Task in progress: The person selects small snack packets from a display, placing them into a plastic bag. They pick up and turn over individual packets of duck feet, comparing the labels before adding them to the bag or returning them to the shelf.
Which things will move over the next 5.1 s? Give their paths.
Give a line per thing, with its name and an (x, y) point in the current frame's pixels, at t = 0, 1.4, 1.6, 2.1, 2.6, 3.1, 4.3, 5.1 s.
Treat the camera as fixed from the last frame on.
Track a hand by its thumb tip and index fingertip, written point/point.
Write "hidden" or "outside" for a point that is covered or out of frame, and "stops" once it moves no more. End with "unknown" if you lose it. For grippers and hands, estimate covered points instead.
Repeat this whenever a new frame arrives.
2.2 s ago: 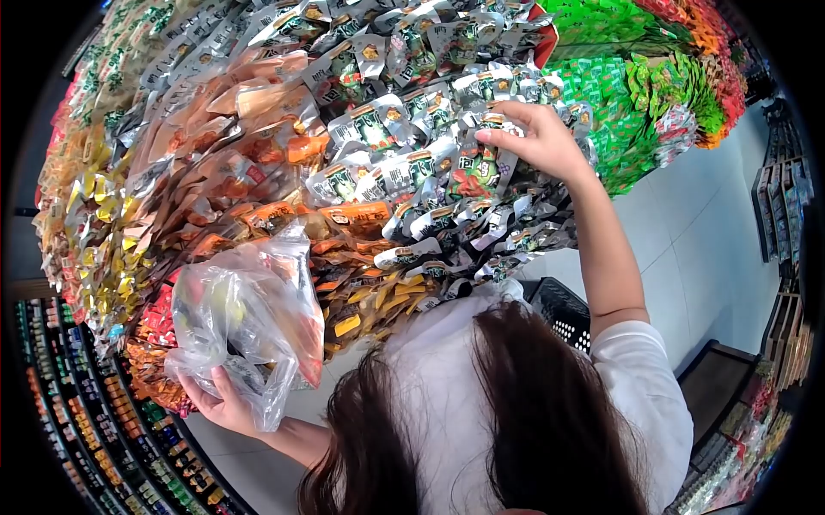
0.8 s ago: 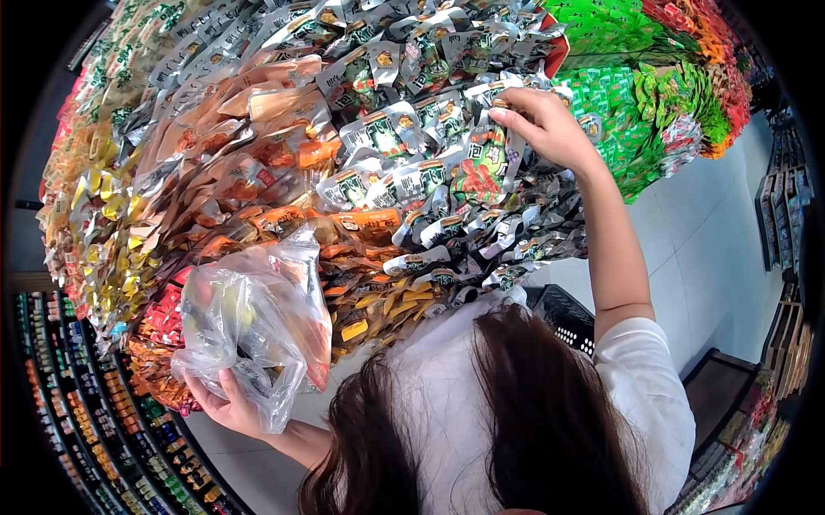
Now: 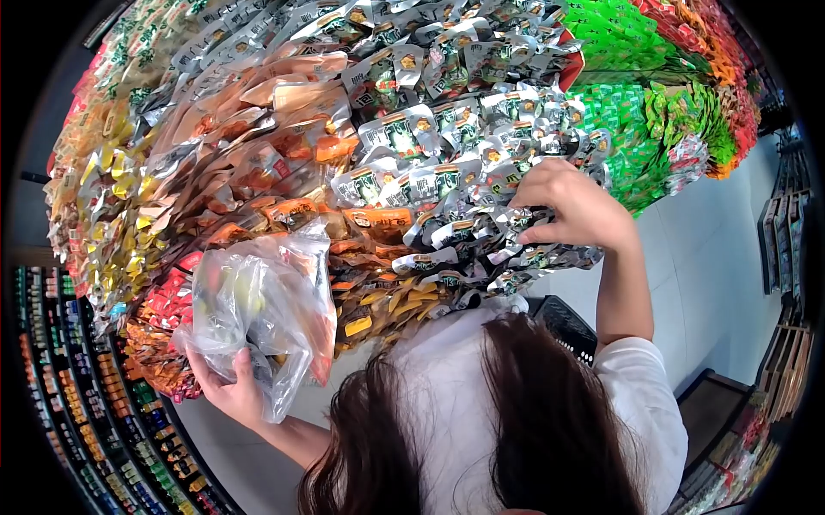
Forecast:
clear plastic bag of snacks: (262, 315) (262, 306) (263, 304) (263, 303) (261, 304) (264, 300) (267, 310) (409, 260)
silver and green duck feet packet: hidden (587, 202) (591, 193) (587, 184) (589, 185) (588, 188) (590, 188) (612, 168)
left hand: (237, 348)/(190, 338) (234, 336)/(194, 329) (235, 335)/(195, 327) (237, 334)/(193, 327) (236, 334)/(193, 327) (236, 321)/(194, 302) (195, 300)/(172, 278) (380, 298)/(344, 248)
right hand: (528, 237)/(523, 206) (596, 195)/(599, 191) (603, 166)/(604, 166) (599, 138)/(599, 139) (602, 141)/(601, 143) (604, 146)/(602, 146) (608, 151)/(605, 148) (639, 127)/(633, 119)

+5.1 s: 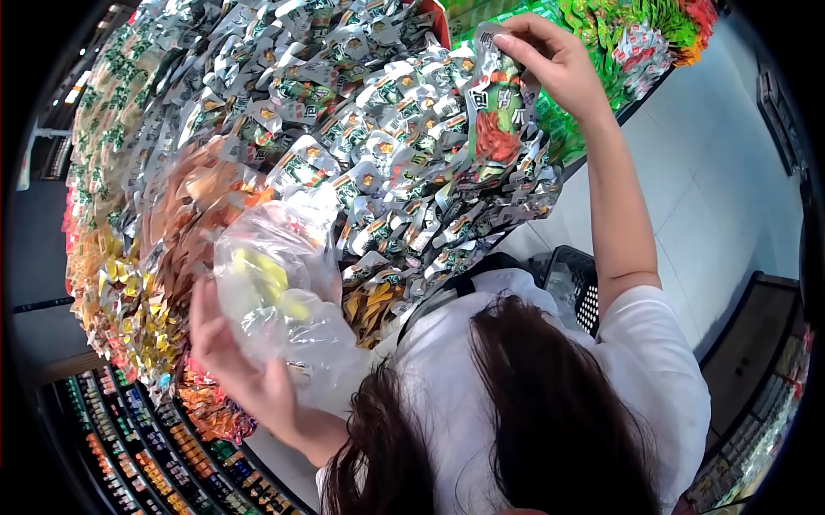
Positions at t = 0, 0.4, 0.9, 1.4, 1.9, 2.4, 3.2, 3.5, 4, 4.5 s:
clear plastic bag of snacks: (284, 290) (276, 298) (264, 305) (238, 312) (248, 295) stops
silver and green duck feet packet: (496, 103) (493, 111) (368, 249) (297, 221) (310, 215) (307, 217) (311, 217) (313, 216) (311, 219) (303, 225)
left hand: (276, 324)/(222, 301) (396, 432)/(395, 445) (385, 281)/(371, 239) (307, 246)/(299, 206) (304, 235)/(309, 200) (302, 240)/(305, 204) (306, 243)/(308, 205) (307, 240)/(310, 203) (297, 234)/(306, 202) (294, 231)/(310, 202)
right hand: (502, 41)/(497, 36) (493, 25)/(491, 34) (328, 181)/(320, 146) (375, 278)/(398, 279) (374, 270)/(373, 260) (380, 274)/(376, 263) (391, 277)/(383, 263) (392, 278)/(386, 265) (391, 278)/(386, 268) (414, 201)/(410, 179)

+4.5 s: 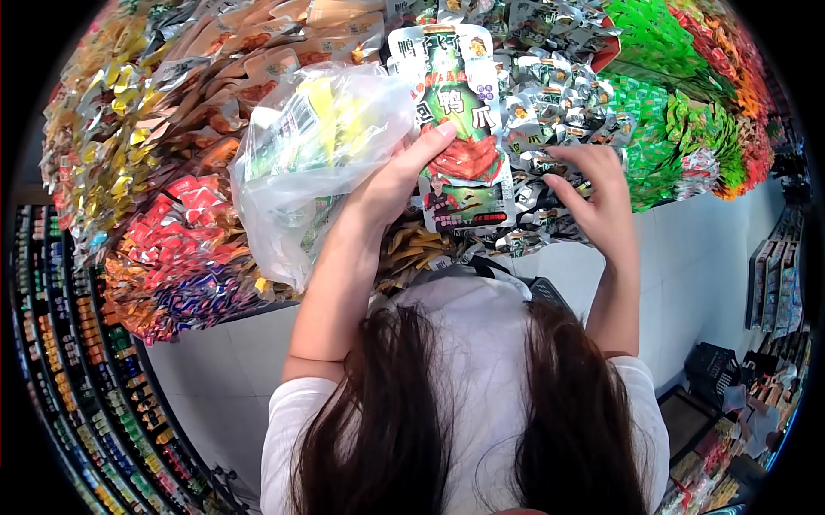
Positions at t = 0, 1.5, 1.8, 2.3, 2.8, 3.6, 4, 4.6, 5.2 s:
clear plastic bag of snacks: (317, 161) (375, 151) (371, 157) (379, 177) (372, 185) (381, 189) (378, 187) (368, 191) (334, 228)
silver and green duck feet packet: (454, 125) (460, 92) (450, 88) (430, 64) (422, 65) (419, 57) (410, 62) (403, 70) (453, 138)
silver and green duck feet packet: hidden (517, 90) (505, 100) (506, 81) (501, 83) (495, 82) (493, 86) (492, 86) (625, 89)
left hand: (455, 123)/(466, 109) (494, 100)/(458, 76) (508, 98)/(474, 74) (489, 86)/(461, 62) (476, 76)/(448, 53) (482, 79)/(448, 54) (474, 84)/(443, 59) (474, 90)/(444, 63) (467, 129)/(452, 104)
right hand: (558, 175)/(565, 157) (520, 16)/(492, 15) (533, 27)/(504, 24) (557, 137)/(557, 149) (545, 135)/(556, 159) (556, 163)/(543, 158) (562, 166)/(544, 157) (559, 161)/(541, 145) (608, 84)/(600, 92)

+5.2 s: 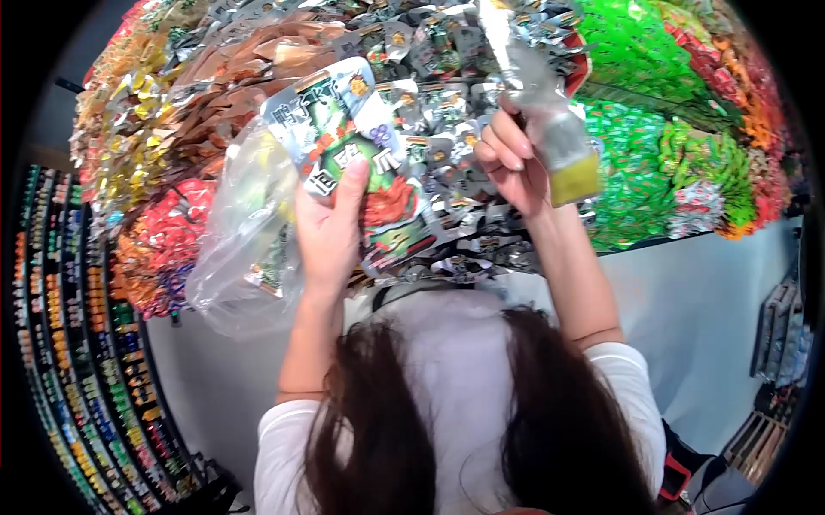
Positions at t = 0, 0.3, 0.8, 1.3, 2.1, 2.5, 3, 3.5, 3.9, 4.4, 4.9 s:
clear plastic bag of snacks: (247, 234) (243, 226) (250, 215) (254, 208) (233, 234) (237, 232) (239, 226) (246, 217) (245, 219) (244, 228) (243, 234)
silver and green duck feet packet: (351, 167) (348, 202) (349, 204) (352, 162) (320, 179) (322, 179) (315, 165) (320, 162) (320, 163) (326, 189) (322, 196)
silver and green duck feet packet: (544, 103) (565, 127) (573, 176) (447, 199) (397, 230) (385, 240) (384, 225) (382, 214) (383, 211) (386, 188) (381, 184)
left hand: (356, 159)/(357, 137) (349, 197)/(355, 174) (345, 206)/(358, 185) (341, 158)/(359, 137) (343, 194)/(346, 172) (343, 195)/(348, 176) (333, 176)/(340, 156) (339, 163)/(351, 150) (339, 165)/(350, 152) (353, 190)/(354, 172) (359, 202)/(359, 177)
right hand: (524, 101)/(513, 111) (531, 144)/(539, 156) (528, 194)/(535, 212) (450, 213)/(450, 250) (454, 216)/(435, 220) (392, 217)/(401, 227) (395, 191)/(400, 207) (393, 217)/(390, 192) (391, 225)/(385, 185) (402, 190)/(400, 166) (404, 175)/(397, 160)

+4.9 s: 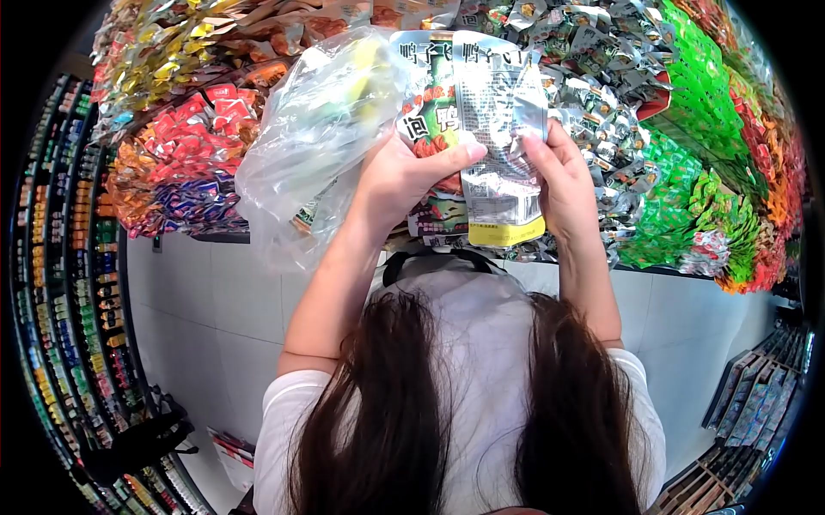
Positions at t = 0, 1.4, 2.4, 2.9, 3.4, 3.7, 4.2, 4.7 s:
right hand: (525, 139)/(514, 121) (526, 195)/(513, 173) (536, 183)/(518, 172) (554, 172)/(526, 172) (529, 192)/(516, 174) (527, 193)/(518, 181) stops

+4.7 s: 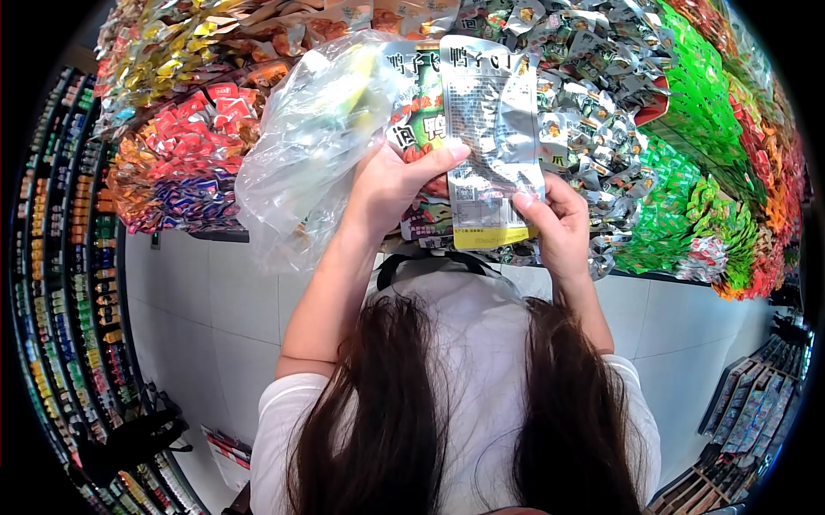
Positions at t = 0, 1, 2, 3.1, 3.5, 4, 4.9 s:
clear plastic bag of snacks: (312, 148) (313, 150) (311, 154) (322, 147) (323, 149) (331, 143) (350, 129)
silver and green duck feet packet: (420, 133) (418, 134) (417, 138) (444, 142) (449, 142) (461, 131) (491, 104)
silver and green duck feet packet: (492, 143) (489, 141) (490, 147) (515, 158) (521, 159) (532, 151) (586, 130)
left hand: (463, 150)/(464, 132) (462, 146)/(468, 125) (462, 154)/(468, 125) (492, 159)/(486, 127) (494, 159)/(492, 131) (509, 146)/(504, 114) (511, 112)/(512, 95)
right hand: (519, 198)/(511, 186) (526, 145)/(521, 144) (526, 146)/(515, 146) unknown

